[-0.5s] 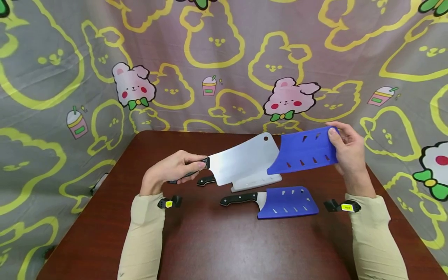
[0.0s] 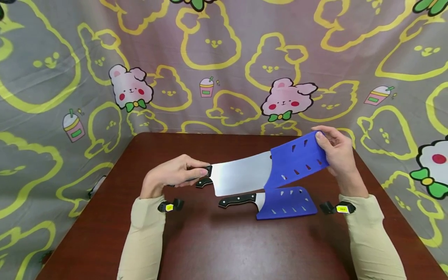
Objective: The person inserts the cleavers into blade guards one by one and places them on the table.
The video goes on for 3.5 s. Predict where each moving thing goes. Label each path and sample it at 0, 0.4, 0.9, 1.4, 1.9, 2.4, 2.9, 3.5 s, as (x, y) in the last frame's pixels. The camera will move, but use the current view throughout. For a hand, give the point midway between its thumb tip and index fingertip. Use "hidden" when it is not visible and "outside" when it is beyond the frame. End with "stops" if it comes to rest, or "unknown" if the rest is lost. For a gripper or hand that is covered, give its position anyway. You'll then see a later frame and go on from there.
steel cleaver with black handle: (237, 175) (238, 171) (244, 171) (249, 171) (247, 171) (248, 172) (257, 173) (270, 170)
blue perforated blade guard: (298, 160) (291, 157) (282, 161) (265, 167) (260, 169) (260, 171) (269, 171) (281, 170)
left hand: (209, 175) (210, 171) (216, 172) (221, 172) (218, 174) (222, 173) (231, 177) (229, 170)
right hand: (315, 132) (311, 131) (298, 136) (282, 142) (278, 145) (274, 149) (279, 154) (292, 156)

